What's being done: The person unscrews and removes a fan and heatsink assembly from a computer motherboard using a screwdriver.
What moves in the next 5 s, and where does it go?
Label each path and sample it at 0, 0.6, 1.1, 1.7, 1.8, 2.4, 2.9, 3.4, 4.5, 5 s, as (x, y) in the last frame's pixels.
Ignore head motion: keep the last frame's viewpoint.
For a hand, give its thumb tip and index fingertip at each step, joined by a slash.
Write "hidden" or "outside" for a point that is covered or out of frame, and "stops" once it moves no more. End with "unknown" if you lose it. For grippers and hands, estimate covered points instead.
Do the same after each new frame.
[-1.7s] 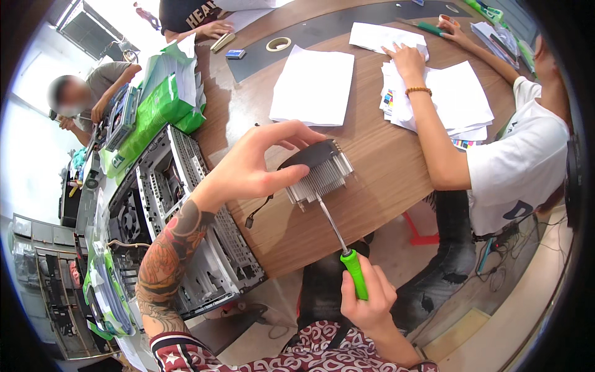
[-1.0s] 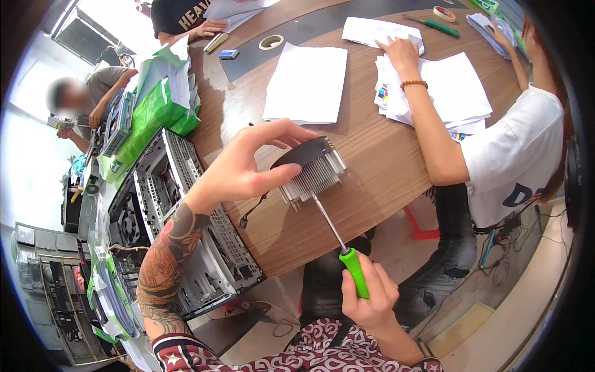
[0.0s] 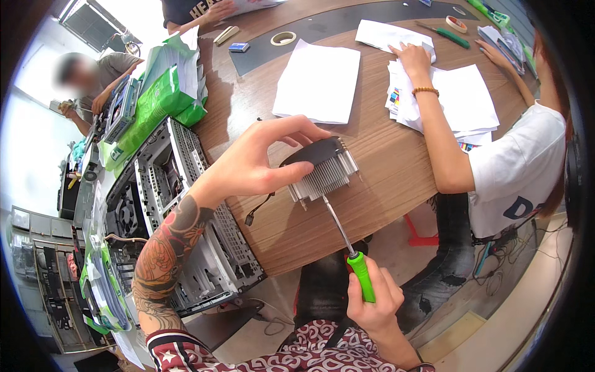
CPU heatsink with black fan: (320, 168) (320, 169) (321, 170) (336, 170) (339, 169) (340, 180) (334, 177) (321, 170) hidden (323, 170)
green-handled screwdriver: (353, 255) (361, 257) (382, 245) (387, 236) (390, 242) (399, 243) (381, 214) (351, 244) stops
left hand: (308, 171)/(326, 139) (309, 171)/(329, 140) (310, 171)/(330, 140) (329, 161)/(348, 144) (332, 161)/(352, 147) (334, 182)/(356, 161) (328, 171)/(350, 150) (316, 163)/(338, 142) unknown
right hand: (351, 276)/(365, 256) (360, 279)/(374, 257) (398, 273)/(404, 251) (399, 276)/(408, 257) (397, 276)/(404, 257) (407, 273)/(416, 255) (406, 255)/(439, 243) (351, 265)/(364, 251) stops

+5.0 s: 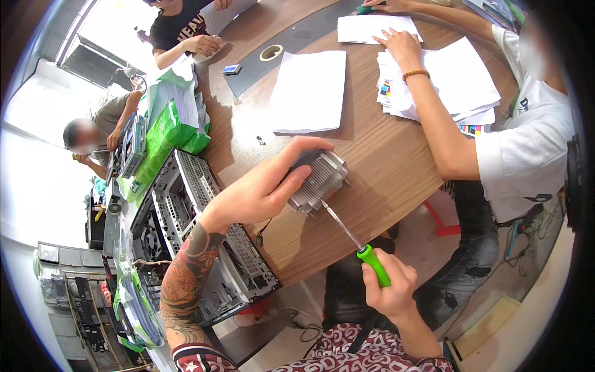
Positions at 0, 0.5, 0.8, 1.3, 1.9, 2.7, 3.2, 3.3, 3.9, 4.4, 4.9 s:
green-handled screwdriver: (362, 248) (364, 244) (376, 240) (367, 246) (360, 254) (360, 257) (358, 258) (361, 257) (364, 260) stops
left hand: (307, 172)/(326, 146) (309, 166)/(325, 143) (308, 173)/(327, 147) (311, 177)/(331, 150) (313, 180)/(335, 154) (314, 185)/(338, 160) unknown
right hand: (364, 265)/(372, 252) (367, 260)/(374, 247) (385, 260)/(394, 247) (366, 264)/(365, 270) (361, 264)/(361, 278) (361, 266)/(359, 280) (359, 268)/(357, 281) (361, 267)/(358, 282) (365, 267)/(360, 284) (369, 263)/(360, 280) (369, 262)/(360, 278)

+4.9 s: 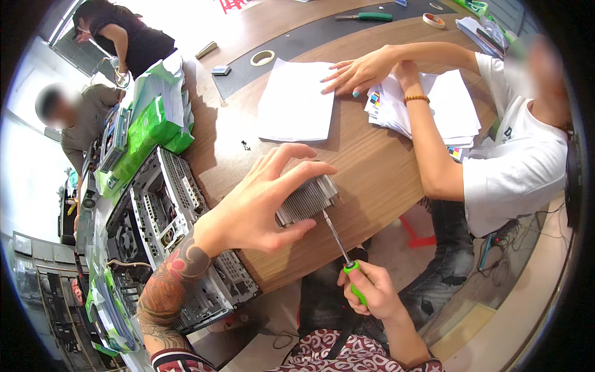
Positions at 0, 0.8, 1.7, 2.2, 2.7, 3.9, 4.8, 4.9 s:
green-handled screwdriver: (349, 263) (349, 263) (344, 260) (356, 270) (375, 292) (354, 333) (358, 323) (369, 303)
left hand: (304, 223)/(328, 170) (297, 219)/(333, 172) (296, 224)/(329, 172) (284, 220)/(323, 177) (291, 202)/(318, 176) (293, 199)/(318, 172) stops
right hand: (352, 269)/(342, 285) (351, 269)/(339, 285) (346, 269)/(334, 285) (356, 273)/(340, 289) (359, 309)/(369, 308) (362, 344)/(357, 332) (363, 334)/(364, 322) (368, 321)/(374, 310)

